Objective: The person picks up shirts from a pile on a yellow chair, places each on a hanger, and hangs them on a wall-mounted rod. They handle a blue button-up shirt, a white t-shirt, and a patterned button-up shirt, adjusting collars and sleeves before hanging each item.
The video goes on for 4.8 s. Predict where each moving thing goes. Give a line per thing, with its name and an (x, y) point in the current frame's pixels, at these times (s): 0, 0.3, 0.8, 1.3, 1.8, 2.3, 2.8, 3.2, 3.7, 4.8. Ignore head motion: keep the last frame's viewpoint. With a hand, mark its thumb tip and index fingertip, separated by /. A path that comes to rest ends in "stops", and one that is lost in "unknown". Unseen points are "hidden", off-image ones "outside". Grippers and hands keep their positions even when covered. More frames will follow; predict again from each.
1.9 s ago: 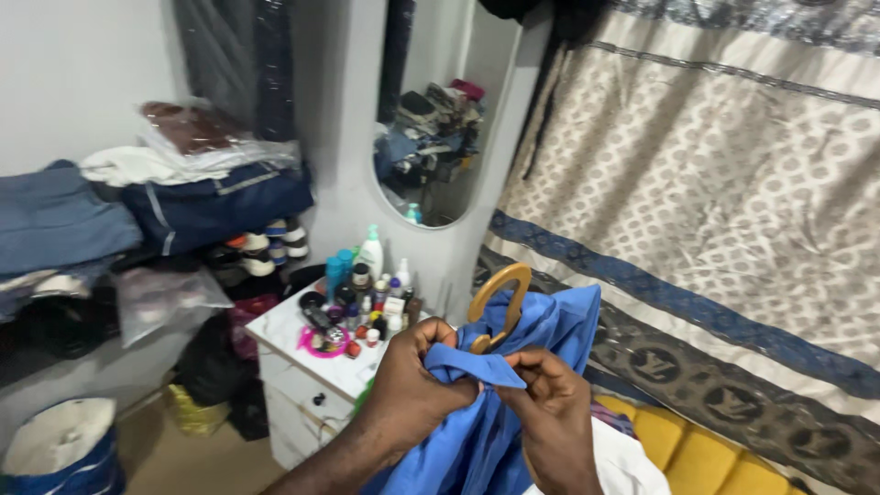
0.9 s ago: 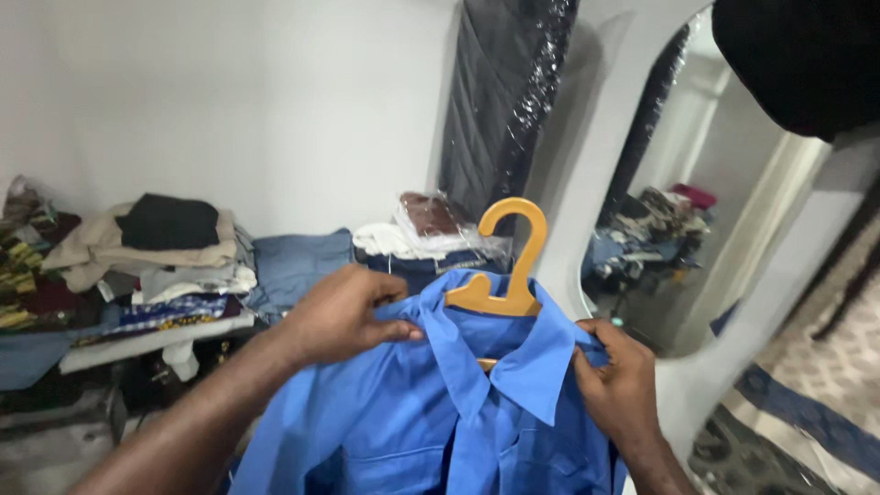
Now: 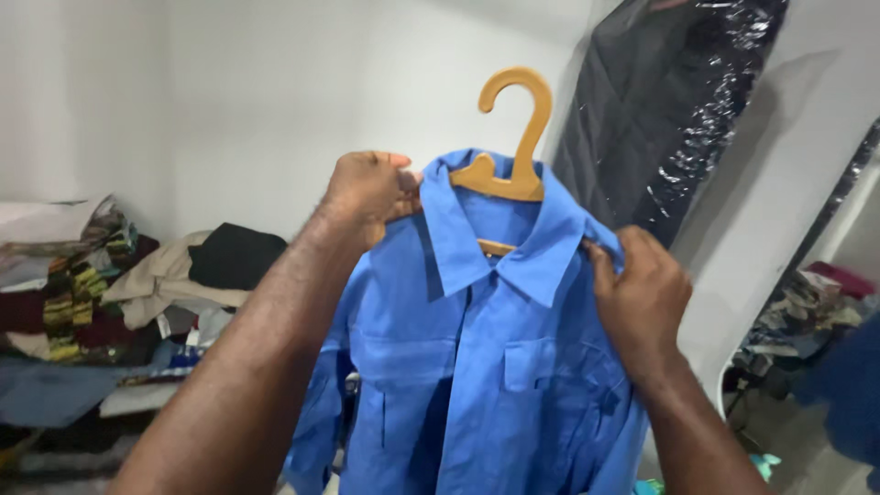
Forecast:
blue button-up shirt: (474, 378) (460, 313) (472, 257) (523, 183) (568, 163) (615, 158) (607, 175) (585, 185) (585, 185) hidden
tan plastic hanger: (503, 184) (498, 167) (517, 135) (566, 15) (468, 2) outside (472, 27) (472, 27) hidden hidden
left hand: (415, 177)/(409, 162) (453, 155)/(435, 132) (495, 89)/(491, 104) (546, 32)/(490, 54) (613, 21)/outside (616, 124)/(586, 63) (555, 192)/(566, 130) (525, 272)/(509, 213) (481, 356)/(490, 296) outside
right hand: (592, 243)/(610, 249) (576, 221)/(598, 231) (592, 192)/(616, 199) (678, 75)/(712, 77) outside outside outside (548, 265)/(571, 204) (508, 359)/(546, 320) outside

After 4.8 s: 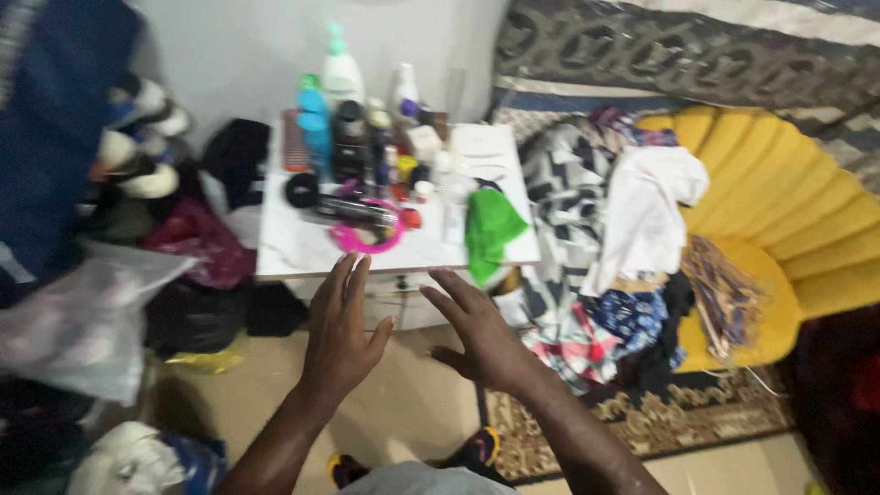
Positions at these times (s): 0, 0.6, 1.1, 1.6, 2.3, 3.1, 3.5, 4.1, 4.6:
white t-shirt: (646, 213) (646, 213) (646, 213) (663, 182) (676, 202) (712, 181) (739, 176) (754, 171) (717, 192)
left hand: (391, 319)/(362, 256) (560, 314)/(555, 263) (614, 253)/(609, 216) (622, 222)/(623, 219) (617, 216)/(608, 221) (692, 181)/(686, 178) (696, 167)/(675, 152) (710, 136)/(715, 145) (686, 151)/(684, 162)
right hand: (432, 355)/(424, 287) (590, 355)/(592, 305) (656, 302)/(660, 263) (687, 247)/(684, 233) (654, 238)/(648, 235) (713, 215)/(700, 195) (745, 159)/(731, 160) (757, 150)/(768, 126) (710, 189)/(710, 162)

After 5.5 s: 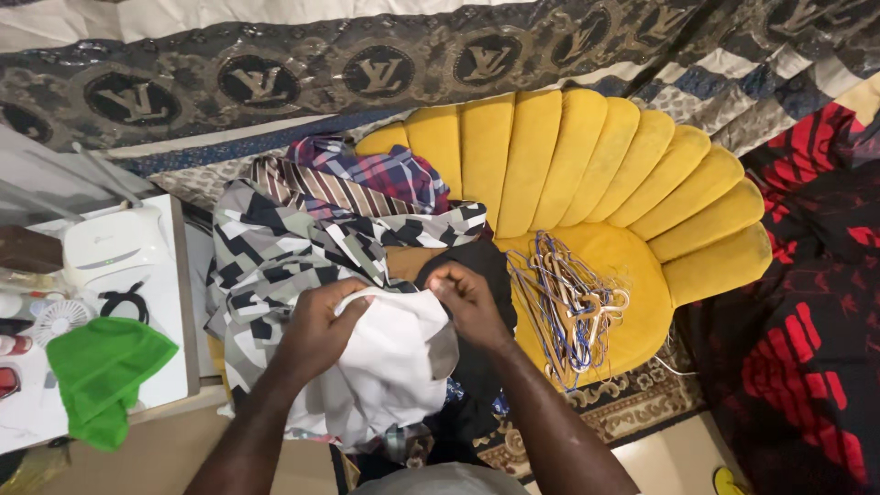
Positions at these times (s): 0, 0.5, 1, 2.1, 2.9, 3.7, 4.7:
white t-shirt: (382, 360) (383, 330) (380, 312) (327, 379) (332, 366) (416, 298) (288, 481)
blue wire hanger: hidden hidden (541, 244) (528, 266) (541, 258) (593, 197) (587, 259)
left hand: (368, 301)/(372, 296) (363, 279)/(366, 276) (350, 296)/(354, 293) (299, 392)/(298, 385) (306, 372)/(303, 371) (395, 262)/(392, 249) (263, 354)/(277, 326)
right hand: (431, 284)/(428, 288) (469, 320)/(476, 317) (537, 298)/(556, 289) (535, 315)/(550, 311) (550, 310)/(558, 314) (613, 286)/(599, 289) (631, 316)/(582, 332)

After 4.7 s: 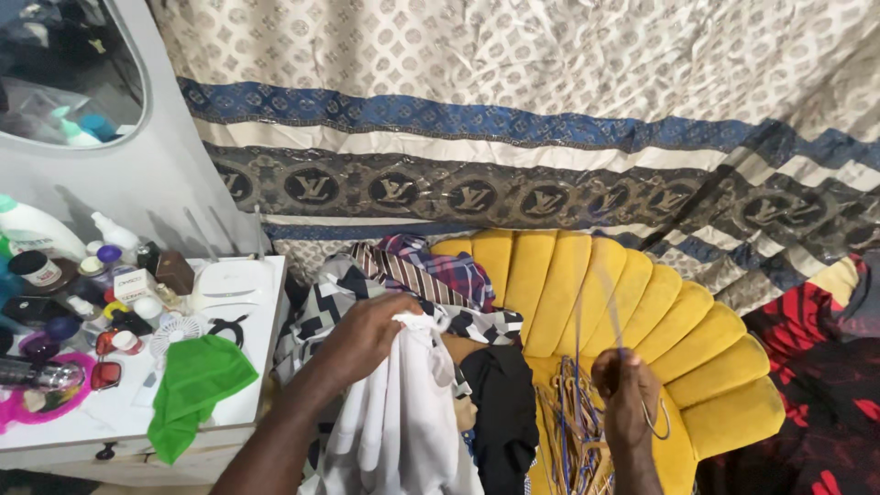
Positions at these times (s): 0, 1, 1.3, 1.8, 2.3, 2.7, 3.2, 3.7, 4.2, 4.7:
white t-shirt: (401, 412) (389, 420) (395, 421) (376, 427) (384, 417) (392, 412) (390, 418) (397, 416) (401, 419) (408, 414)
blue wire hanger: (605, 323) (508, 399) (492, 409) (466, 400) (457, 365) (453, 361) (412, 353) (414, 345) (411, 354) (442, 348)
left hand: (406, 325)/(419, 309) (404, 346)/(427, 334) (403, 351)/(419, 338) (432, 402)/(440, 369) (378, 347)/(385, 338) (371, 348)/(376, 336) (321, 354)/(326, 330) (327, 363)/(332, 352) (341, 369)/(339, 364) (397, 352)/(404, 340)
right hand: (634, 354)/(602, 369) (539, 402)/(557, 437) (510, 398)/(523, 430) (460, 401)/(461, 411) (487, 426)/(486, 394) (485, 486)/(484, 488) (486, 380)/(488, 373) (518, 361)/(513, 353) (525, 362)/(519, 354) (462, 357)/(451, 341)

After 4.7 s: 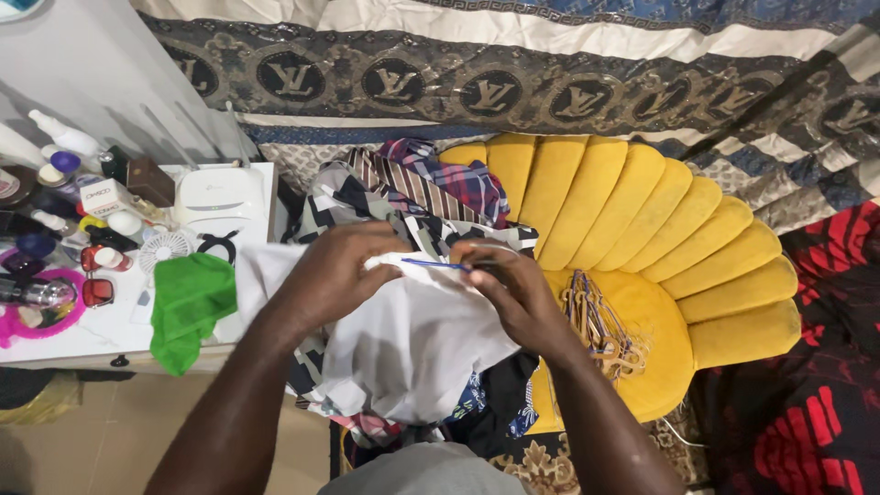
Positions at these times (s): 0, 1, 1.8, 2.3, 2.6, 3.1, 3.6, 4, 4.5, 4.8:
white t-shirt: (413, 337) (405, 326) (418, 315) (416, 338) (435, 333) (437, 324) (440, 337) (425, 334) (426, 333) (405, 339)
blue wire hanger: (447, 265) (481, 282) (530, 283) (528, 297) (543, 289) (526, 304) (505, 309) (478, 299) (484, 303) hidden
left hand: (398, 272)/(405, 259) (357, 226)/(363, 205) (318, 217)/(329, 202) (411, 268)/(425, 220) (405, 259)/(417, 241) (427, 241)/(404, 226) (433, 212)/(422, 224) (420, 222)/(426, 235) (425, 253)/(421, 217) (434, 251)/(438, 229)
right hand: (471, 278)/(458, 259) (523, 306)/(514, 319) (576, 310)/(565, 310) (557, 314)/(550, 309) (577, 303)/(567, 306) (554, 329)/(549, 329) (526, 331)/(518, 335) (519, 322)/(527, 329) (508, 300)/(523, 278) (446, 316)/(446, 302)

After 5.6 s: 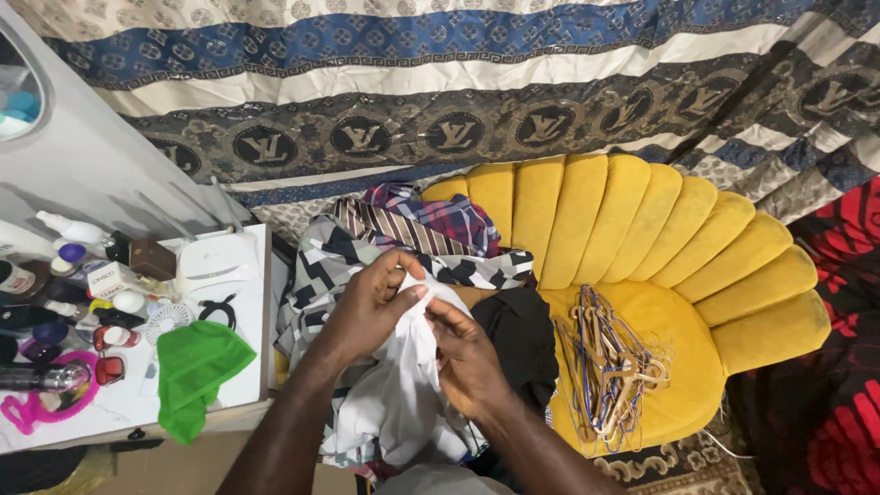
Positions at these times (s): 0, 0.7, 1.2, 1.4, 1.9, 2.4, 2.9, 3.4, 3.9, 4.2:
white t-shirt: (406, 378) (408, 379) (407, 381) (403, 378) (390, 359) (412, 363) (434, 370) (472, 365) outside outside
blue wire hanger: hidden hidden hidden hidden hidden (495, 304) (510, 258) (429, 208) (203, 314) outside
left hand: (426, 290)/(421, 279) (428, 302)/(417, 275) (419, 293)/(411, 275) (404, 280)/(392, 263) (338, 242)/(322, 229) (306, 237)/(290, 226) (371, 283)/(333, 232) (302, 304)/(307, 271) outside outside
right hand: (430, 332)/(426, 306) (420, 332)/(409, 323) (427, 328)/(417, 325) (434, 332)/(424, 328) (475, 366)/(472, 351) (515, 309)/(510, 311) (530, 200)/(549, 225) (590, 255)/(602, 228) (524, 239)/(587, 181) outside

